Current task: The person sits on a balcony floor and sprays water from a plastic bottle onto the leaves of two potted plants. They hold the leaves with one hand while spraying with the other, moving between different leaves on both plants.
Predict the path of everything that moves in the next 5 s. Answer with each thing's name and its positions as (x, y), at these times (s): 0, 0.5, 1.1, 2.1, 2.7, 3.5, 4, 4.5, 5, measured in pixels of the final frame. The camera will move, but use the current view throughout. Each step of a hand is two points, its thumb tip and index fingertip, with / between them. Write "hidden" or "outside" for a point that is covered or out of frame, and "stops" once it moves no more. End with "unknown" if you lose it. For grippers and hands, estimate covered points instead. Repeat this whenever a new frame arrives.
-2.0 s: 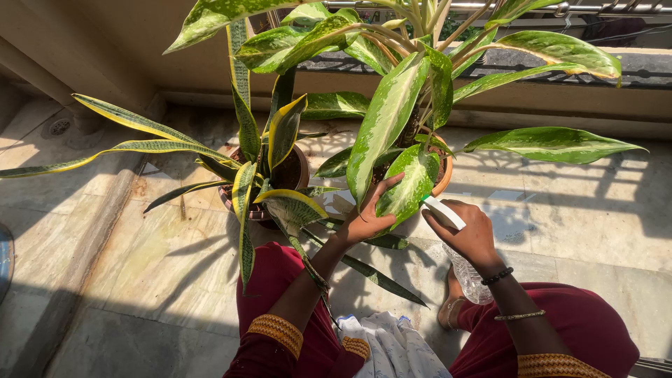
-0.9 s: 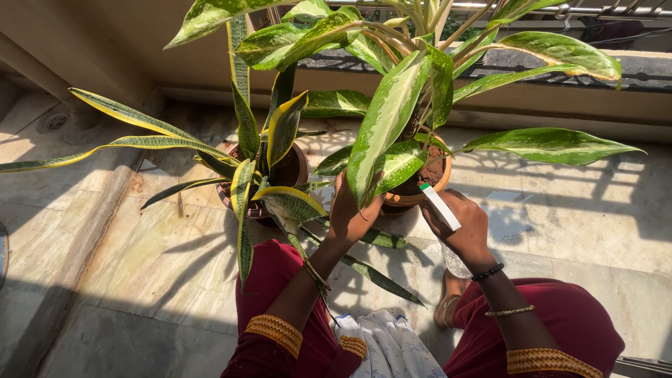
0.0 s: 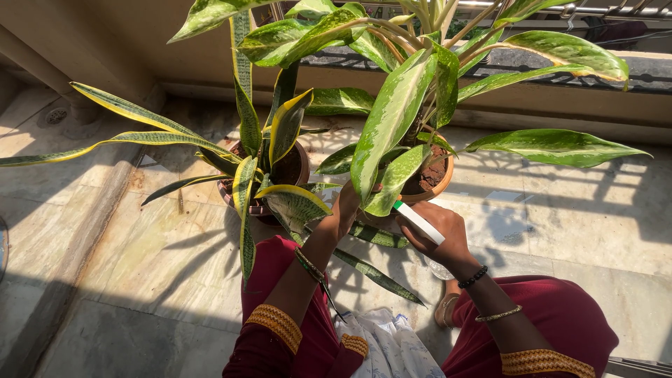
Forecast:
clear plastic spray bottle with white and green head: (425, 231) (419, 230) (431, 221) (459, 221) (462, 215) (473, 212) (471, 194) (451, 207) (412, 232)
left hand: (379, 184)/(379, 177) (372, 182)/(373, 175) (358, 174)/(364, 172) (361, 176)/(369, 175) (367, 176)/(376, 174) (374, 181)/(378, 174) (360, 161)/(378, 148) (330, 173)/(366, 143) (364, 184)/(368, 161)
right hand: (401, 224)/(406, 217) (394, 226)/(398, 217) (408, 215)/(413, 208) (435, 198)/(447, 194) (438, 197)/(450, 192) (449, 182)/(465, 178) (454, 175)/(467, 159) (423, 189)/(430, 183) (386, 215)/(390, 212)

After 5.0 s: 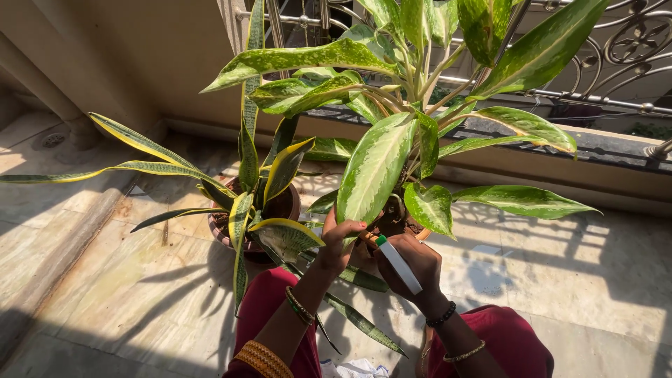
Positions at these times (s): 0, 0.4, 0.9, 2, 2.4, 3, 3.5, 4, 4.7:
clear plastic spray bottle with white and green head: (402, 269) (402, 268) (410, 260) (428, 230) (431, 222) (431, 219) (423, 229) (414, 244) (418, 244)
left hand: (357, 222)/(362, 200) (367, 232)/(365, 190) (367, 234)/(365, 191) (378, 248)/(378, 202) (377, 249)/(377, 203) (376, 250)/(376, 204) (379, 243)/(376, 209) (366, 233)/(352, 192) (353, 210)/(344, 183)
right hand: (378, 252)/(381, 249) (377, 254)/(380, 249) (389, 242)/(393, 236) (417, 208)/(414, 202) (421, 196)/(420, 192) (420, 194)/(423, 194) (408, 210)/(407, 203) (394, 234)/(396, 221) (398, 235)/(402, 223)

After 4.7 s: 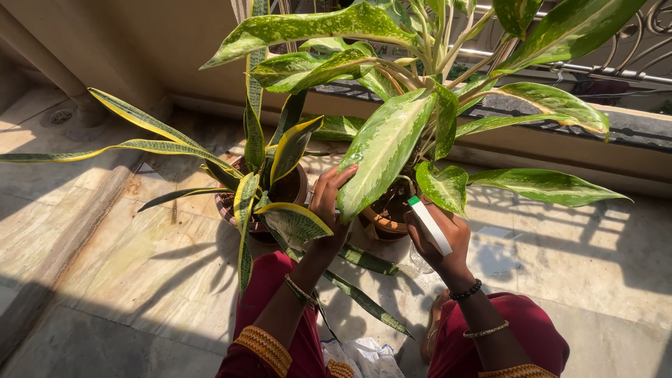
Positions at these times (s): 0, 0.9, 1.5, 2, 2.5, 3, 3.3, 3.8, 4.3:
clear plastic spray bottle with white and green head: (428, 231) (403, 238) (431, 221) (437, 210) (438, 209) (447, 214) (442, 217) (433, 223) (417, 217)
left hand: (361, 195)/(352, 166) (350, 191)/(367, 182) (339, 188)/(361, 186) (340, 190)/(362, 186) (353, 201)/(373, 194) (368, 197)/(361, 159) (318, 174)/(323, 170) (318, 164)/(319, 152) (321, 137)/(316, 131)
right hand: (407, 221)/(412, 209) (382, 237)/(386, 225) (422, 197)/(420, 190) (433, 179)/(429, 175) (433, 179)/(430, 177) (440, 184)/(438, 182) (429, 192)/(431, 193) (416, 206)/(421, 199) (397, 209)/(404, 197)

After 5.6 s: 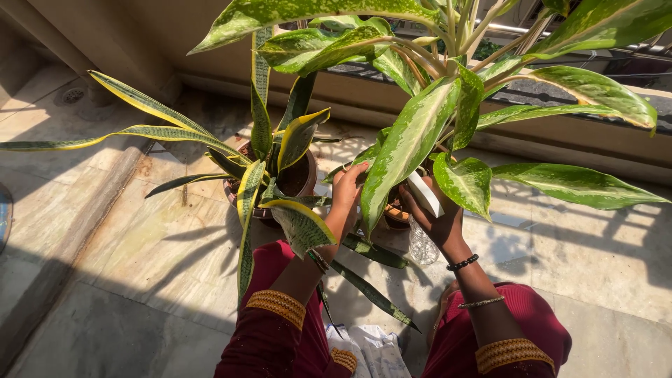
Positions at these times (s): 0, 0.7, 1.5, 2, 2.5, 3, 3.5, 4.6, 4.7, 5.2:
clear plastic spray bottle with white and green head: (424, 210) (418, 232) (429, 223) (434, 221) (435, 222) (436, 222) (438, 222) (427, 223) (423, 227) (438, 219)
left hand: (362, 163)/(368, 164) (369, 180)/(382, 176) (371, 183)/(380, 176) (371, 184)/(377, 175) (373, 182)/(379, 174) (369, 182)/(379, 176) (369, 182)/(380, 176) (374, 186)/(382, 184) (375, 186)/(381, 184) (368, 182)/(381, 179)
right hand: (406, 197)/(410, 181) (394, 216)/(399, 204) (408, 203)/(409, 193) (412, 200)/(422, 192) (413, 198)/(424, 188) (418, 197)/(428, 192) (423, 199)/(430, 185) (403, 202)/(407, 197) (397, 209)/(401, 205) (419, 203)/(424, 188)

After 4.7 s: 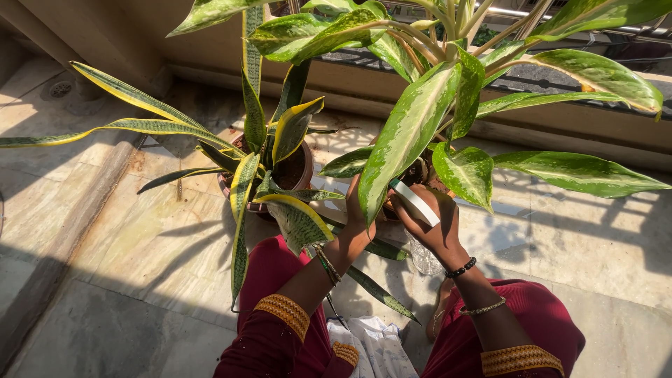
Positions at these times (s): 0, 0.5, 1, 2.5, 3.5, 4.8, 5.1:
clear plastic spray bottle with white and green head: (420, 217) (435, 209) (443, 220) (442, 222) (413, 215) (431, 212) (430, 214)
left hand: (371, 178)/(377, 175) (364, 173)/(377, 170) (366, 168)/(376, 164) (385, 186)/(379, 159) (362, 155)/(364, 150) (367, 160)/(372, 160) (364, 157)/(369, 159)
right hand: (393, 199)/(398, 196) (416, 193)/(420, 178) (428, 198)/(423, 184) (472, 184)/(445, 178) (387, 202)/(396, 197) (413, 185)/(422, 177) (418, 183)/(433, 174)

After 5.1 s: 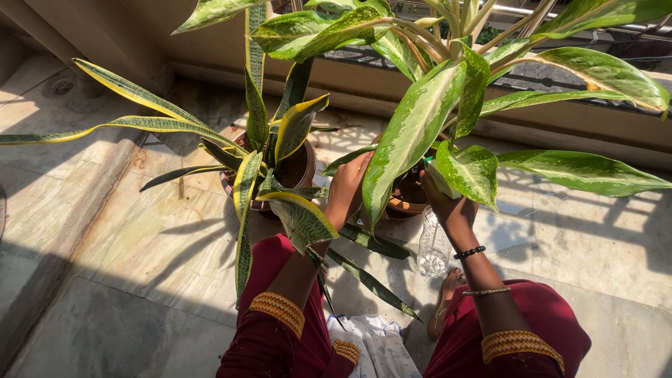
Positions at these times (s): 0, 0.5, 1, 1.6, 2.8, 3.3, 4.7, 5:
clear plastic spray bottle with white and green head: (436, 212) (437, 222) (450, 217) (456, 229) (458, 227) (462, 227) (448, 270) (463, 280)
left hand: (369, 154)/(374, 155) (369, 154)/(374, 154) (365, 148)/(357, 154) (361, 147)/(324, 135) (375, 155)/(329, 131) (375, 162)/(334, 140) (458, 214)/(462, 211) (446, 206)/(443, 204)
right hand: (423, 180)/(439, 172) (427, 174)/(442, 163) (429, 194)/(437, 177) (443, 199)/(460, 184) (440, 201)/(453, 191) (465, 191)/(473, 180) (435, 248)/(440, 239) (442, 262)/(447, 258)

